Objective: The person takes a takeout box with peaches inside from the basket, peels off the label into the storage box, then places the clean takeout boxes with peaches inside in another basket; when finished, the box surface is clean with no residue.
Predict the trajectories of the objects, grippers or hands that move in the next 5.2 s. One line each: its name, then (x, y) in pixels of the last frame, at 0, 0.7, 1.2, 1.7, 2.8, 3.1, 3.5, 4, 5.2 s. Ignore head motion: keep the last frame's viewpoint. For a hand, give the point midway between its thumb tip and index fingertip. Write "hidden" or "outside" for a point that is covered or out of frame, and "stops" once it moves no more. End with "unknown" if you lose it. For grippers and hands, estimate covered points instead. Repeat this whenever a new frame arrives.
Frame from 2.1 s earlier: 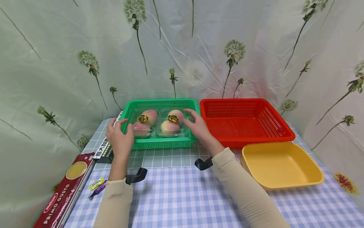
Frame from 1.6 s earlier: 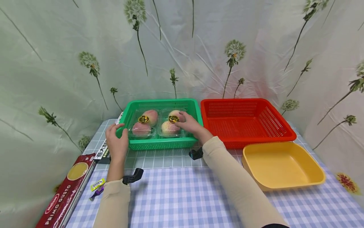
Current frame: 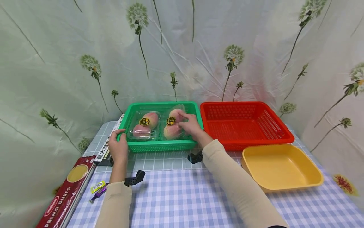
clear plastic box of pale yellow peaches: (174, 124) (184, 118) (189, 147) (197, 170) (198, 166) stops
round black and gold label: (171, 121) (184, 112) (192, 144) (197, 167) (200, 160) (200, 160) (200, 159) (200, 161) (246, 149)
left hand: (120, 132) (118, 126) (140, 119) (171, 138) (185, 160) (184, 158) stops
right hand: (177, 117) (196, 110) (201, 133) (203, 153) (204, 151) (203, 151) (201, 155) (200, 159) (245, 147)

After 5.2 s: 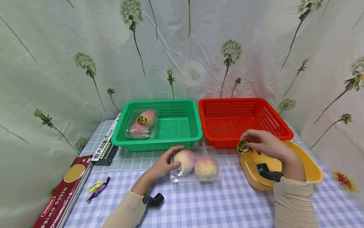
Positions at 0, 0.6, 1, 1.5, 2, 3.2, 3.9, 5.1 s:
clear plastic box of pale yellow peaches: (196, 165) (196, 165) (197, 166) (201, 171) (201, 176) (223, 118) (233, 124) (246, 125)
round black and gold label: (244, 147) (250, 160) stops
left hand: (181, 156) (181, 155) (181, 151) (183, 153) (188, 160) (207, 113) (224, 119) (236, 125)
right hand: (243, 145) (251, 154) (262, 143) (277, 125) (275, 130) (273, 133) stops

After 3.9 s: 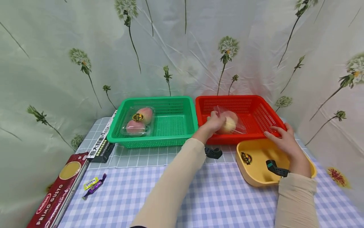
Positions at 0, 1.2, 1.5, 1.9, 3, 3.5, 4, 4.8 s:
clear plastic box of pale yellow peaches: (229, 122) (242, 123) stops
left hand: (221, 116) (232, 122) (234, 129) (222, 144) (136, 121) (118, 124) (114, 128) (111, 131)

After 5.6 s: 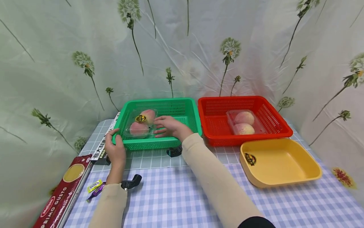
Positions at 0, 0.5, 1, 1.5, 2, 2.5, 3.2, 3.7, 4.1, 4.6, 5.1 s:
clear plastic box of pink peaches: (142, 123) (151, 124) (162, 122) (166, 116) (175, 119) (185, 143) (191, 163) (190, 166) (190, 167) (194, 166) (195, 165)
round black and gold label: (140, 118) (148, 122) (157, 122) (165, 111) (178, 113) (190, 138) (192, 159) (193, 162) (194, 161) (198, 158) (197, 160)
left hand: (114, 133) (114, 133) (114, 133) (114, 133) (113, 130) (141, 122) (170, 138) (180, 157) (180, 163) (184, 161) (185, 161)
right hand: (151, 122) (154, 122) (166, 120) (179, 110) (194, 110) (204, 127) (201, 143) (199, 148) (198, 154) (199, 154) (195, 159)

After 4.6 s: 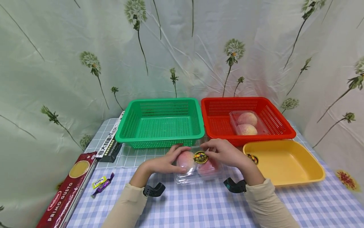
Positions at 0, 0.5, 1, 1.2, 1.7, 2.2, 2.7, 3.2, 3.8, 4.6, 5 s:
clear plastic box of pink peaches: (197, 165) (197, 164) (198, 165) (198, 165) (198, 165) (198, 165) (199, 166) (198, 169) (197, 169) (202, 156) (210, 131)
round black and gold label: (200, 157) (200, 159) (202, 160) (211, 152) (241, 142) (261, 151) (263, 155) (264, 159) stops
left hand: (187, 160) (187, 160) (187, 160) (187, 160) (186, 156) (183, 153) (183, 149) (185, 155) (187, 154) (186, 143) (191, 124)
right hand: (202, 153) (197, 158) (199, 156) (206, 147) (237, 141) (257, 149) (262, 154) (268, 153) (281, 130) (279, 129) (278, 131)

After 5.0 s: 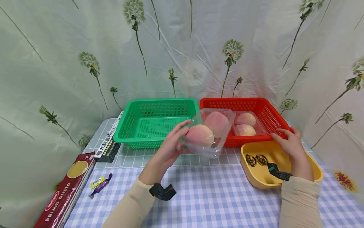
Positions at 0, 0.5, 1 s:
clear plastic box of pink peaches: (208, 132) (217, 114) (225, 117)
left hand: (188, 125) (203, 107) (217, 108)

